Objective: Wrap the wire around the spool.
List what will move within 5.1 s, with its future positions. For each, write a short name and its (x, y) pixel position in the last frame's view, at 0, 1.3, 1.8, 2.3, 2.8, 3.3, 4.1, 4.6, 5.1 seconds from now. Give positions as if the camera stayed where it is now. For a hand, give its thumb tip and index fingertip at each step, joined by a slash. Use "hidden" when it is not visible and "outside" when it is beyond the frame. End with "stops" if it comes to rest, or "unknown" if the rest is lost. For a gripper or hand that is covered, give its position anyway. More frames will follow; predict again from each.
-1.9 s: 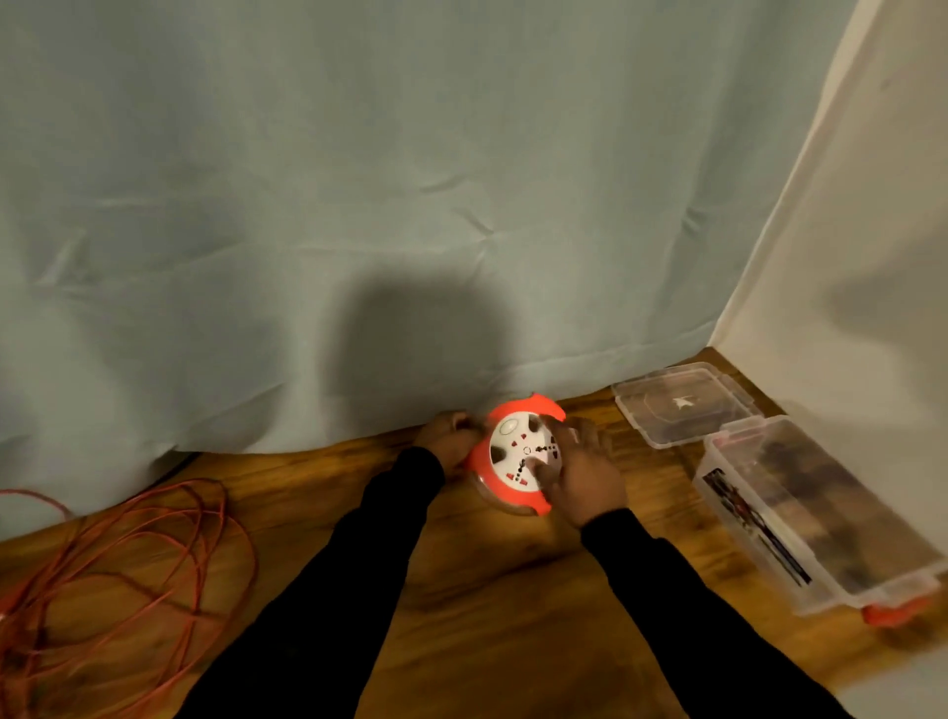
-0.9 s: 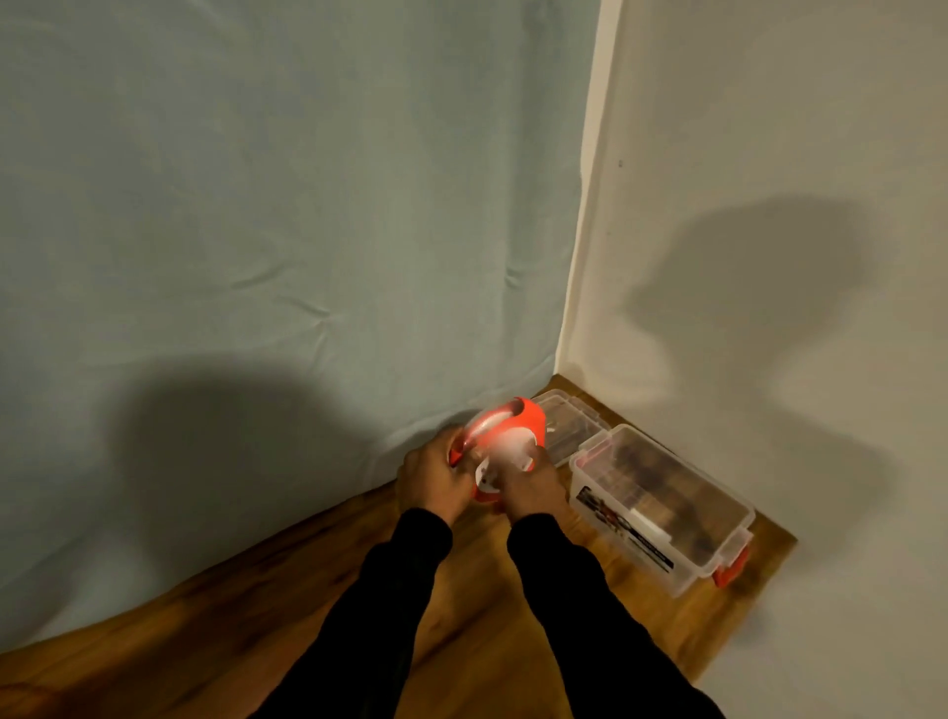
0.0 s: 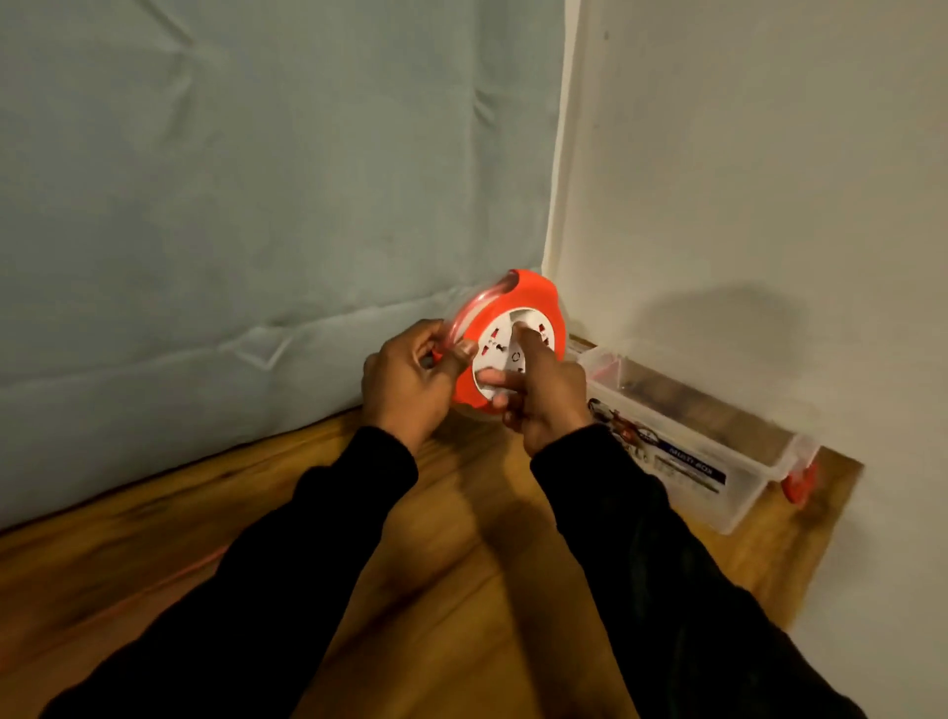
red and white extension reel: (505, 341) (549, 450) (540, 424) (506, 430) (518, 409) (523, 403) (528, 428) (525, 407) (549, 398)
long red wire: (148, 593) outside outside outside outside outside outside outside outside
left hand: (473, 340)/(458, 335) (500, 456)/(484, 433) (487, 424)/(471, 408) (454, 425)/(446, 419) (468, 419)/(448, 383) (474, 414)/(450, 373) (496, 443)/(469, 395) (476, 430)/(455, 386) (496, 426)/(469, 368)
right hand: (522, 326)/(511, 354) (563, 428)/(585, 421) (520, 470)/(557, 381) (503, 466)/(550, 398) (561, 394)/(546, 415) (502, 441)/(538, 349) (547, 400)/(544, 416) (582, 397)/(552, 421) (578, 379)/(591, 381)

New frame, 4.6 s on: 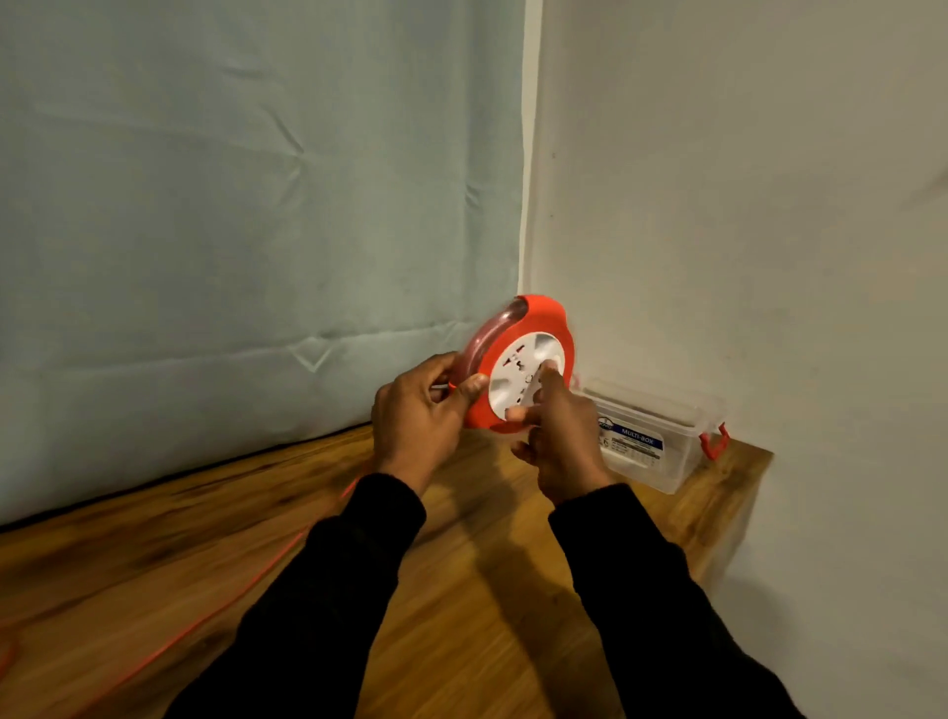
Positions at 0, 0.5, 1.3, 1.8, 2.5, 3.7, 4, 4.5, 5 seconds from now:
red and white extension reel: (515, 363) (531, 353) (547, 361) (534, 350) (530, 353) (535, 351) (556, 362) (548, 346) (538, 346)
long red wire: (222, 608) (228, 580) (207, 579) (159, 645) (12, 653) (191, 681) (233, 629) (187, 657) (181, 598)
left hand: (486, 371)/(470, 351) (500, 359)/(481, 333) (512, 376)/(495, 348) (501, 359)/(478, 335) (499, 356)/(481, 343) (511, 357)/(489, 333) (532, 369)/(516, 342) (518, 350)/(500, 331) (506, 351)/(487, 335)
right hand: (551, 355)/(533, 381) (548, 341)/(557, 354) (574, 354)/(540, 374) (520, 356)/(562, 331) (513, 384)/(535, 336) (540, 361)/(570, 346) (577, 358)/(562, 373) (530, 365)/(581, 320) (548, 370)/(586, 342)

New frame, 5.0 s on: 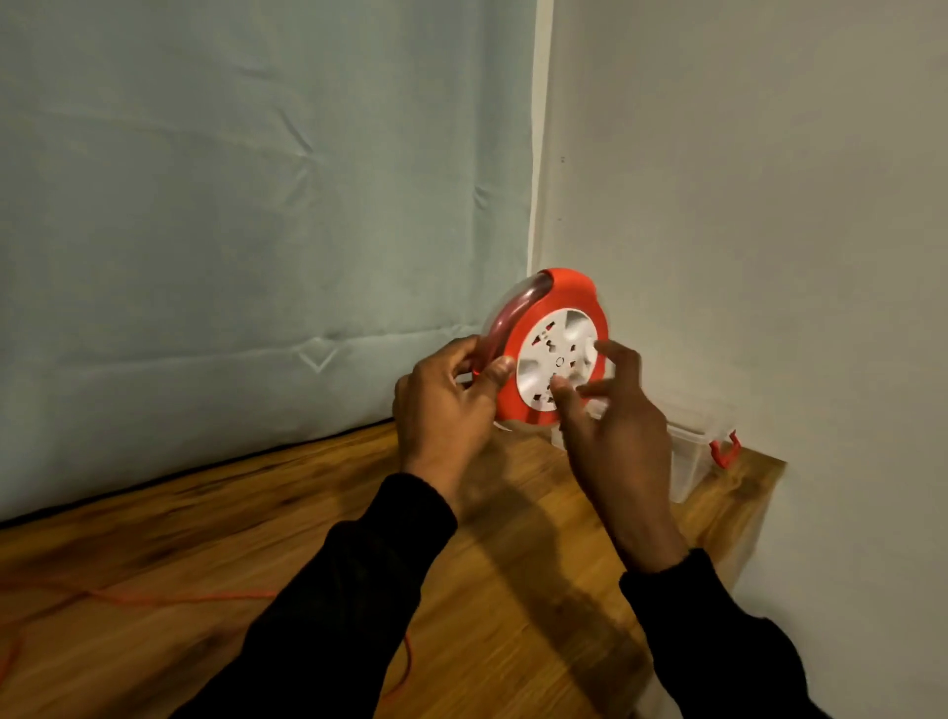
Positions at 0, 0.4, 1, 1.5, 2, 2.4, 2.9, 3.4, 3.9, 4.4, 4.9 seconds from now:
red and white extension reel: (545, 348) (559, 345) (563, 335) (543, 342) (576, 355) (553, 346) (570, 356) (570, 361) (574, 375) (541, 378) (562, 371)
long red wire: (178, 599) (164, 597) (188, 602) (175, 563) (191, 557) (195, 548) (202, 543) (194, 538) (186, 525) (174, 537) (187, 550)
left hand: (511, 352)/(493, 336) (530, 348)/(510, 326) (527, 337)/(508, 321) (509, 341)/(494, 325) (545, 359)/(529, 335) (523, 346)/(502, 332) (543, 358)/(523, 333) (538, 386)/(517, 340) (522, 420)/(498, 366) (523, 386)/(504, 356) (542, 372)/(527, 344)
right hand: (554, 373)/(594, 345) (543, 354)/(587, 319) (541, 357)/(589, 305) (542, 371)/(583, 326) (599, 350)/(572, 371) (540, 369)/(586, 319) (579, 351)/(571, 375) (573, 360)/(576, 366) (576, 373)/(581, 383) (578, 382)/(558, 400) (573, 354)/(589, 365)

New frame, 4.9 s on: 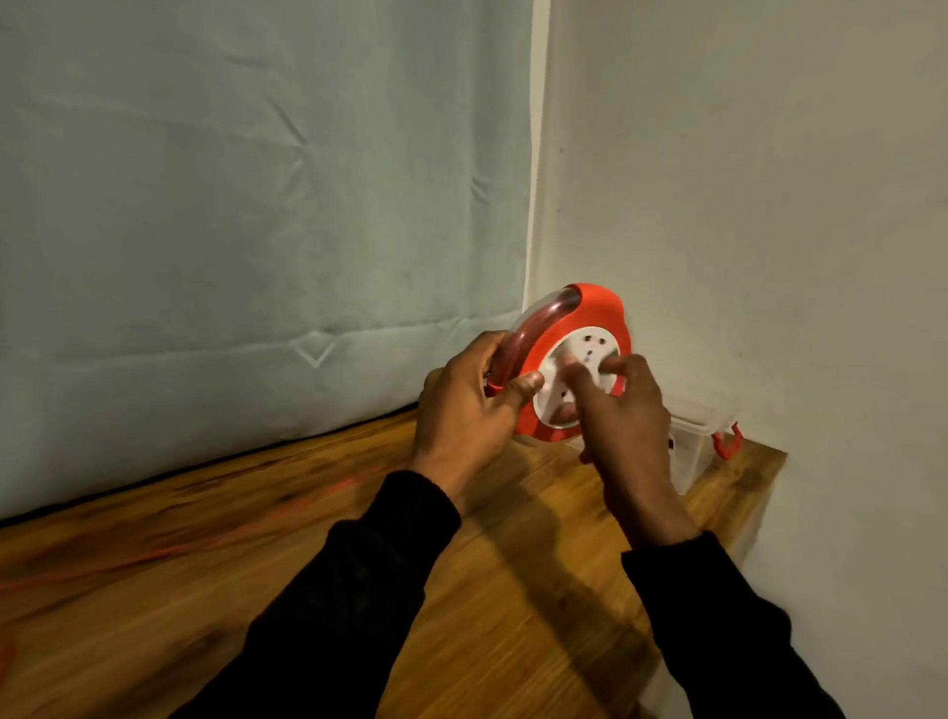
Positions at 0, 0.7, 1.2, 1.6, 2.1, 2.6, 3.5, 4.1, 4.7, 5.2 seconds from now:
red and white extension reel: (563, 362) (564, 347) (551, 348) (539, 348) (541, 337) (542, 324) (540, 327) (549, 338) (550, 341) (569, 344)
long red wire: (185, 546) (187, 547) (141, 602) (167, 549) (161, 555) (156, 548) (10, 676) (113, 620) (172, 569) (185, 548)
left hand: (543, 363)/(528, 335) (543, 353)/(526, 319) (533, 351)/(514, 321) (516, 355)/(500, 328) (519, 338)/(494, 315) (525, 323)/(499, 299) (520, 322)/(495, 294) (525, 335)/(505, 311) (527, 337)/(504, 311) (553, 344)/(528, 309)
right hand: (575, 345)/(590, 356) (585, 333)/(591, 353) (529, 364)/(579, 316) (575, 343)/(583, 356) (524, 362)/(582, 307) (528, 351)/(560, 295) (526, 369)/(562, 290) (550, 358)/(596, 322) (589, 338)/(598, 357) (577, 337)/(592, 346)

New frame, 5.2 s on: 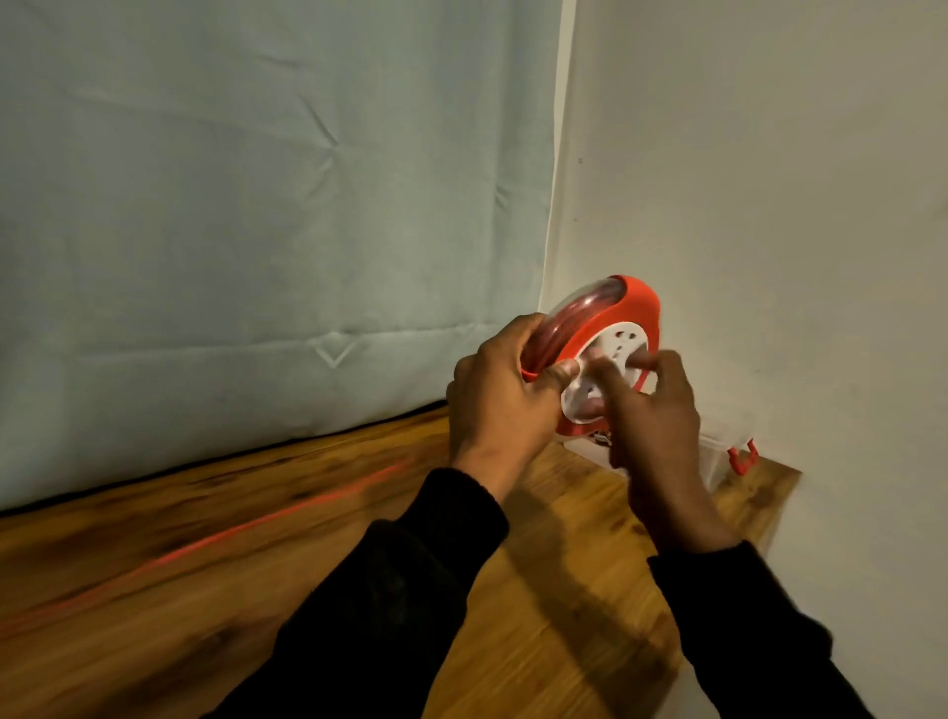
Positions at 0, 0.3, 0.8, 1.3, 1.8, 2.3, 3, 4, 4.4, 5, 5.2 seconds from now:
red and white extension reel: (594, 353) (574, 353) (592, 359) (587, 355) (606, 355) (595, 348) (601, 345) (590, 350) (601, 345) (599, 339) (612, 339)
long red wire: (207, 543) (108, 695) (159, 687) (195, 605) (231, 581) (224, 604) hidden (185, 613) (182, 618) (187, 614) (194, 614)
left hand: (579, 353)/(554, 317) (555, 348)/(535, 325) (577, 356)/(555, 327) (568, 354)/(545, 327) (592, 354)/(565, 318) (576, 346)/(552, 315) (579, 343)/(551, 307) (571, 348)/(544, 312) (582, 341)/(555, 307) (579, 331)/(554, 299) (598, 336)/(575, 299)
right hand: (603, 346)/(615, 356) (595, 367)/(634, 340) (577, 381)/(618, 319) (613, 350)/(624, 363) (631, 343)/(632, 358) (576, 369)/(627, 316) (580, 367)/(621, 313) (619, 358)/(636, 369) (591, 356)/(636, 319) (583, 356)/(627, 308) (642, 351)/(629, 363)

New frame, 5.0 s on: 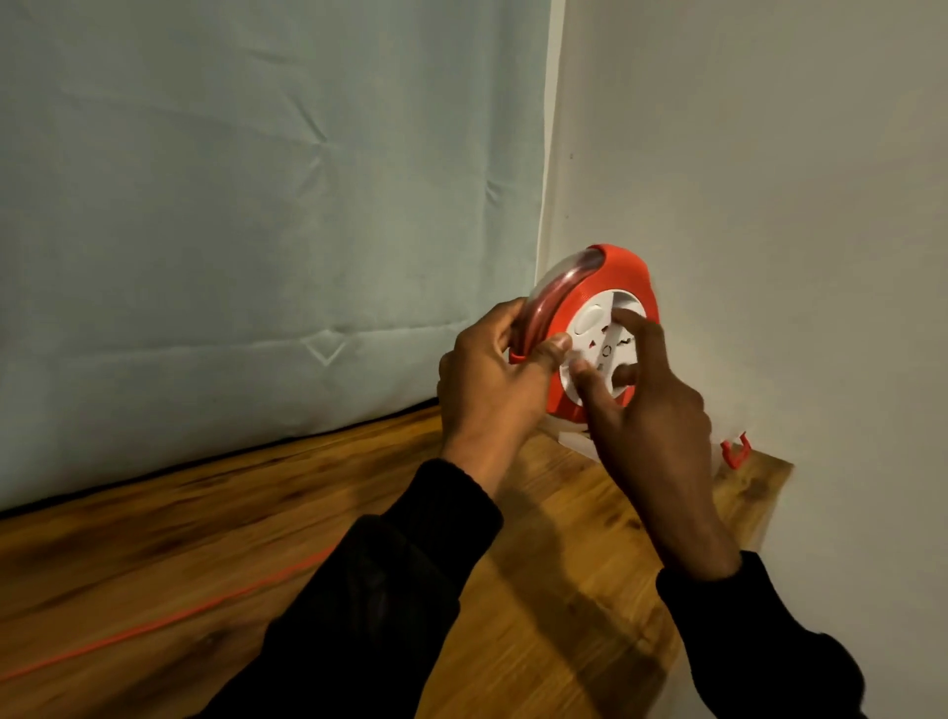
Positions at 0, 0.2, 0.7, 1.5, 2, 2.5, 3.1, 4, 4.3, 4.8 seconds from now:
red and white extension reel: (591, 334) (604, 334) (595, 327) (610, 339) (593, 330) (606, 347) (606, 343) (604, 340) (602, 355) (607, 348)
long red wire: (178, 615) (185, 615) (148, 645) (328, 554) (72, 701) (258, 609) (265, 540) (175, 645) hidden hidden
left hand: (570, 326)/(545, 294) (589, 330)/(566, 294) (578, 323)/(554, 288) (594, 335)/(569, 293) (580, 327)/(556, 289) (591, 344)/(563, 301) (593, 336)/(567, 299) (590, 326)/(560, 295) (591, 341)/(566, 307) (599, 338)/(573, 302)
right hand: (575, 351)/(619, 303) (634, 346)/(621, 358) (571, 346)/(626, 295) (643, 335)/(621, 360) (575, 379)/(631, 312) (644, 347)/(619, 374) (615, 337)/(635, 339) (576, 378)/(619, 311) (637, 347)/(610, 377) (595, 356)/(634, 333)

